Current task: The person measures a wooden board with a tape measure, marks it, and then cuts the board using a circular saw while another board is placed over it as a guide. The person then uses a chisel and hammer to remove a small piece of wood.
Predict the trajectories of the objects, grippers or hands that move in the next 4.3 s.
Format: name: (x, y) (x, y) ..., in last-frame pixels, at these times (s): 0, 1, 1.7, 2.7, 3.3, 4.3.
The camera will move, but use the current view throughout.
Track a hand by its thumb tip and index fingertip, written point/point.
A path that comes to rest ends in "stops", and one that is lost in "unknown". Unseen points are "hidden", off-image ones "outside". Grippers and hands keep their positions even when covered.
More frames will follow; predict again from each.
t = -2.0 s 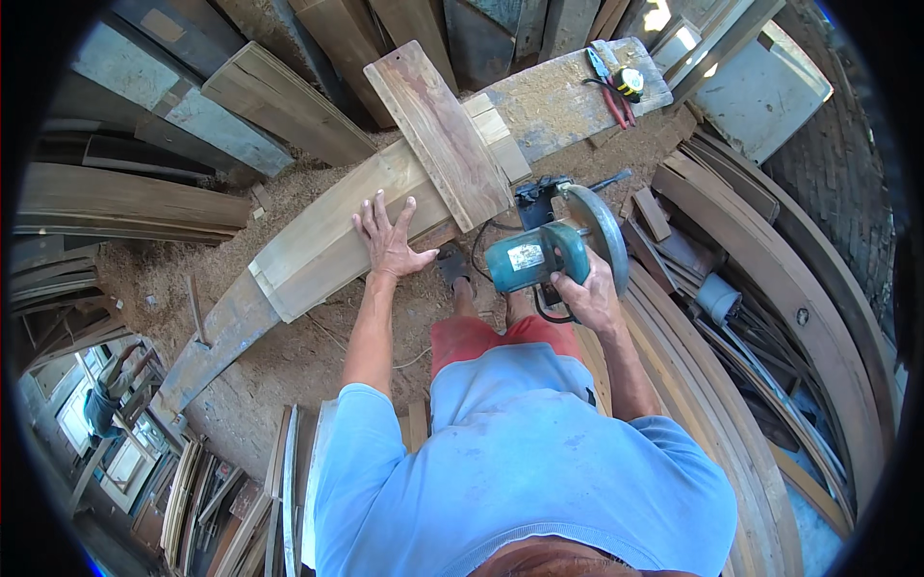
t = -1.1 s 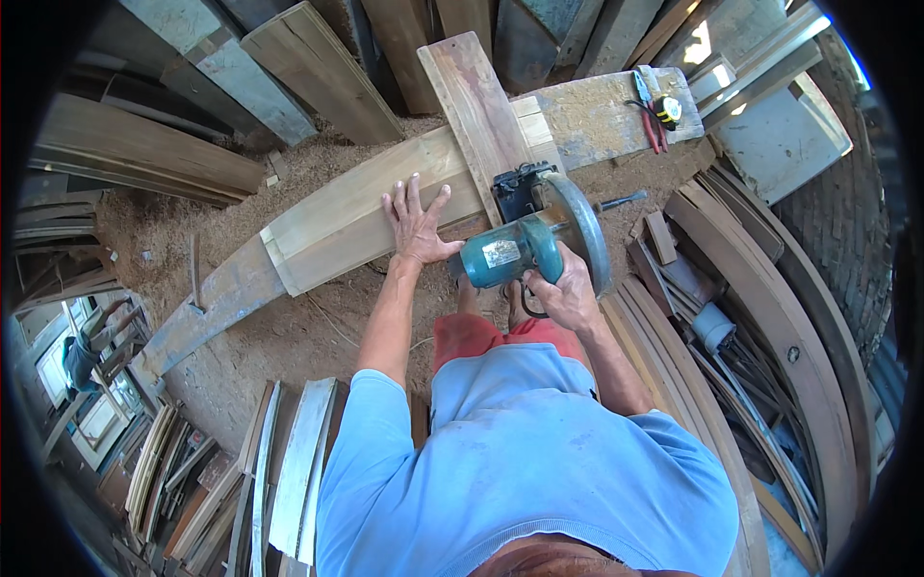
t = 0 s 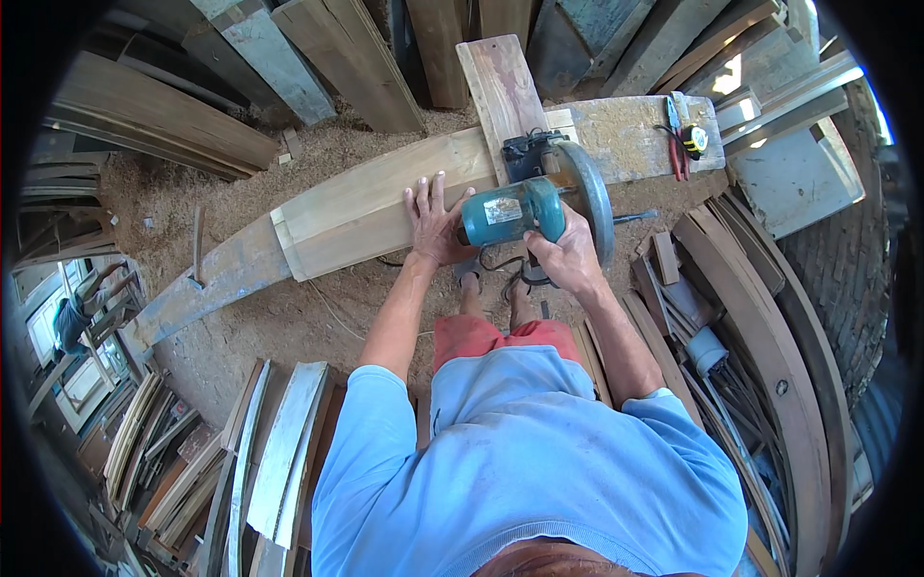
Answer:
teal circular saw: (539, 201) (532, 171) (526, 153) (518, 130) (517, 116) (603, 135)
right hand: (533, 236)/(529, 217) (525, 202)/(524, 189) (518, 179)/(523, 171) (510, 152)/(518, 146) (505, 141)/(514, 135) (571, 153)/(574, 131)

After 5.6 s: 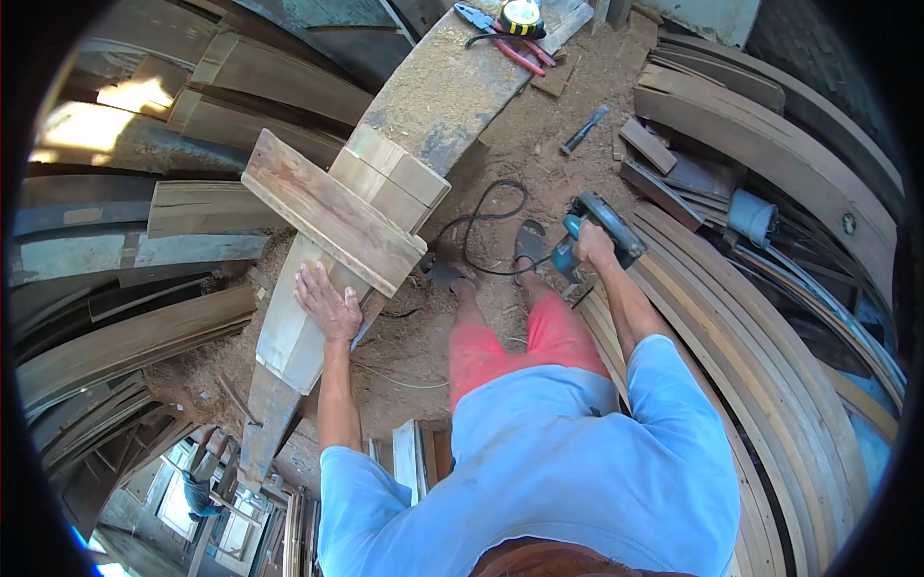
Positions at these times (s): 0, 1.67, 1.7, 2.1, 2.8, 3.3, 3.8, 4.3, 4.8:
teal circular saw: (598, 235) (550, 202) stops
small rectangular wood offcut: (419, 180) (419, 180) (419, 180) (422, 166) (360, 170) (386, 127) (393, 119) (410, 120) (389, 148)
left hand: (349, 290)/(317, 265) (362, 284)/(327, 258) (364, 283)/(328, 258) (368, 281)/(330, 256) stops
right hand: (581, 245)/(585, 234) (406, 181)/(427, 149) (403, 180)/(427, 148) (409, 170)/(438, 144) (364, 197)/(380, 183) (401, 140)/(399, 122) (398, 156)/(402, 124) (421, 140)/(409, 109) (419, 159)/(385, 135)

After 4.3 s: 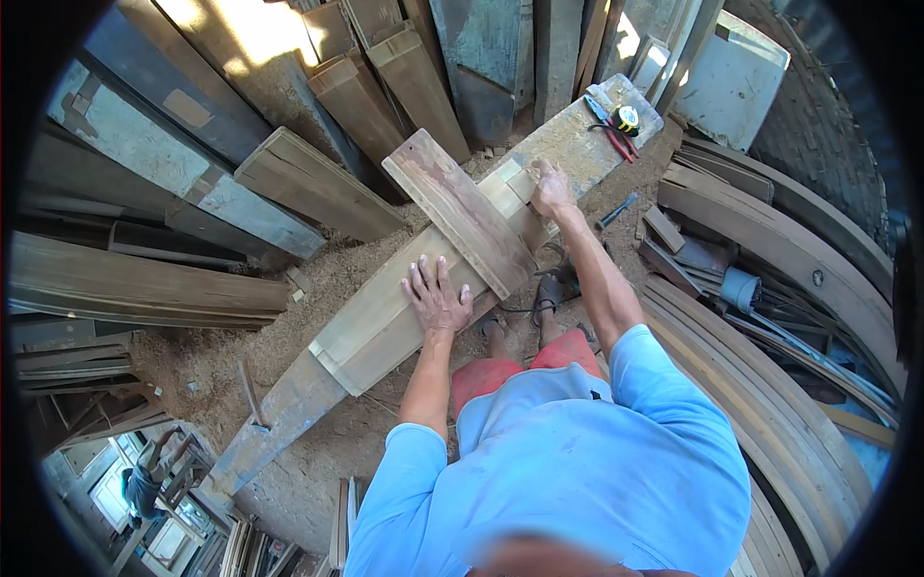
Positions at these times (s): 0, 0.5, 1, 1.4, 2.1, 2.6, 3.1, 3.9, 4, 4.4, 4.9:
small rectangular wood offcut: (536, 170) (518, 186) (520, 186) (523, 181) (519, 191) (537, 177) (561, 196) hidden hidden hidden hidden
right hand: (538, 188)/(531, 162) (535, 201)/(512, 176) (531, 201)/(520, 174) (515, 196)/(520, 169) (506, 198)/(531, 173) (553, 173)/(564, 170) (574, 177)/(561, 173) (605, 268)/(608, 272) (598, 257)/(601, 256) (593, 231)/(598, 224) (585, 227)/(590, 225)

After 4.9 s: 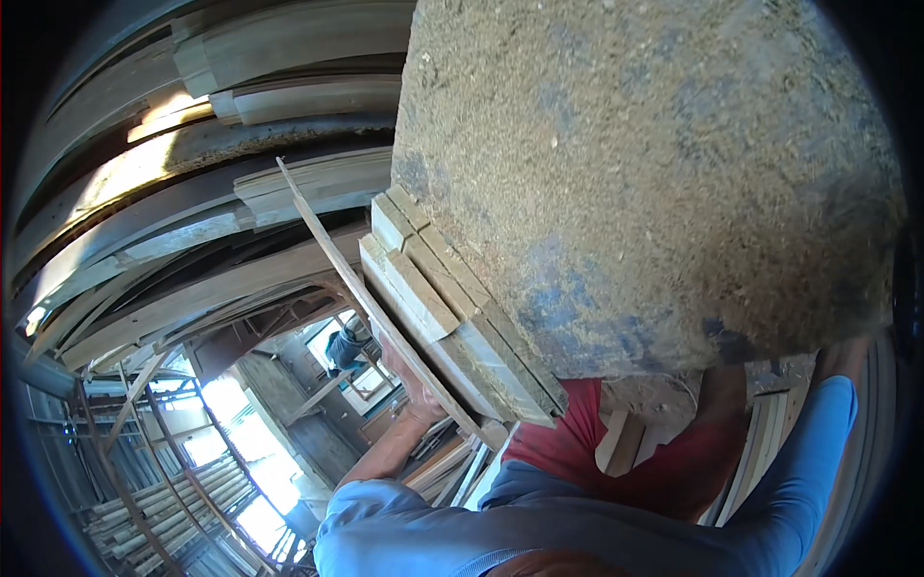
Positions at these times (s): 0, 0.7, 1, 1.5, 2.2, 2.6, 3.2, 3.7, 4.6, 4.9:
wide chisel with dark handle: (858, 284) (687, 470) (483, 497) (433, 477) (342, 466) (411, 508) outside (219, 513) (199, 486) (195, 473)
small square pale wood offcut: (437, 274) (437, 274) (437, 274) (437, 274) (392, 208) hidden hidden hidden hidden hidden
right hand: (826, 175)/(835, 172) (662, 447)/(681, 427) (594, 463)/(631, 432) (560, 441)/(598, 412) (514, 444)/(565, 405) (572, 490)/(609, 452) (520, 564)/(521, 552) outside unknown

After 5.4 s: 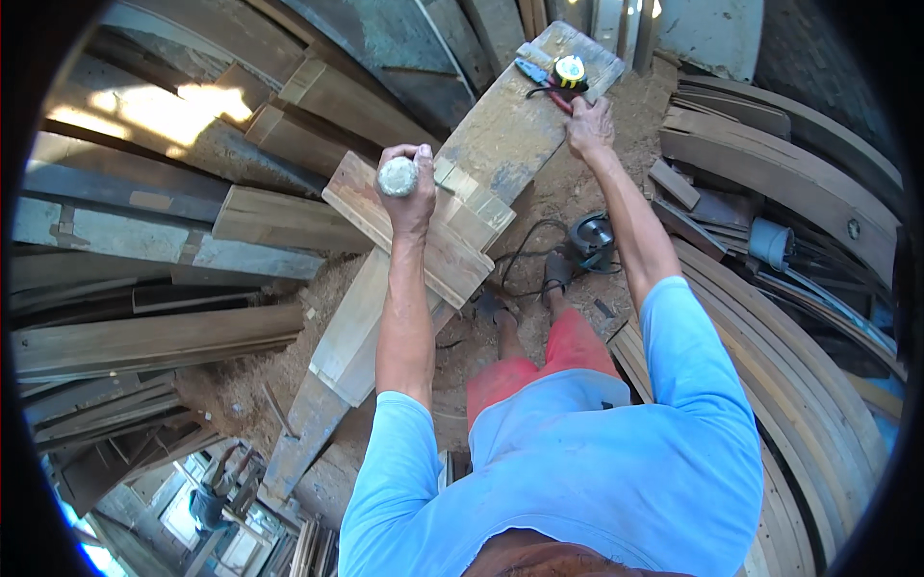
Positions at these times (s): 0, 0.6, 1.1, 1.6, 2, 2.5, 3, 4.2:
wide chisel with dark handle: (403, 177) (429, 169) (432, 180) (430, 188) (414, 175) (442, 187) (423, 181) (526, 192)
red-handled pliers: (550, 87) (520, 114) (458, 157) (467, 146) (544, 112) (553, 167) (544, 94) (543, 124)
left hand: (426, 148)/(419, 153) (458, 147)/(452, 146) (459, 160)/(455, 156) (457, 156)/(455, 151) (437, 150)/(432, 149) (470, 170)/(465, 157) (451, 156)/(449, 148) (584, 265)/(603, 240)
right hand: (569, 119)/(575, 106) (542, 153)/(529, 145) (500, 166)/(509, 153) (502, 145)/(514, 135) (550, 149)/(566, 139) (514, 142)/(526, 137) (541, 145)/(559, 131) (553, 206)/(532, 206)

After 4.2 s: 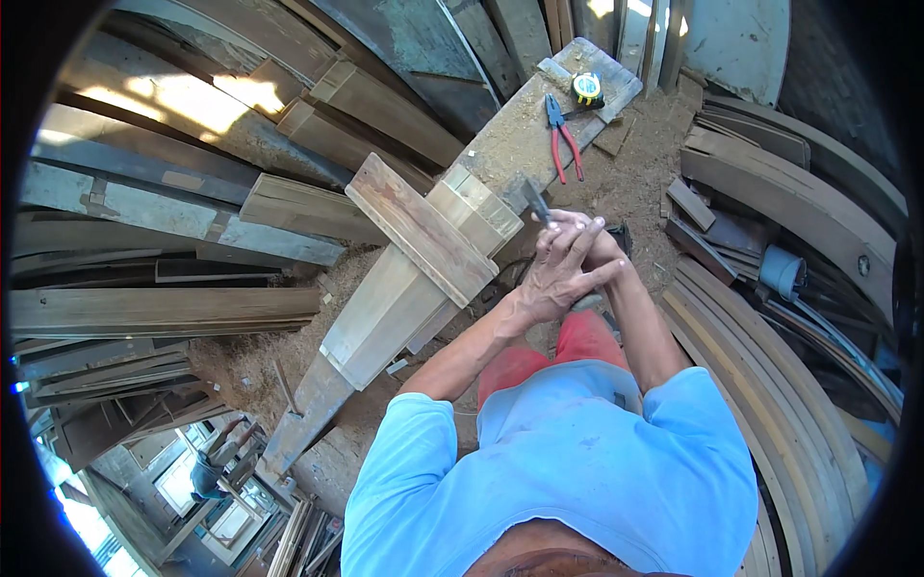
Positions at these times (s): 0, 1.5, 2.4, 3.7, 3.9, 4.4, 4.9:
short reddish wooden guide board: (422, 229) (422, 229) (317, 367) (307, 362) stops
wide chisel with dark handle: (537, 203) (530, 165) stops
yellow and black tape measure: (586, 89) (586, 89) (586, 89) (604, 80) (594, 78) (569, 122) (471, 203)
left hand: (587, 278)/(606, 257) (456, 314)/(443, 298) (369, 399)/(358, 394) (453, 268)/(424, 245) (494, 216)/(489, 190) (467, 223)/(443, 199) (486, 246)/(494, 236)
right hand: (563, 218)/(545, 216) (558, 195)/(564, 168) (546, 241)/(556, 231) (592, 97)/(603, 71) (595, 88)/(604, 63) (588, 108)/(578, 95) (490, 206)/(475, 173)

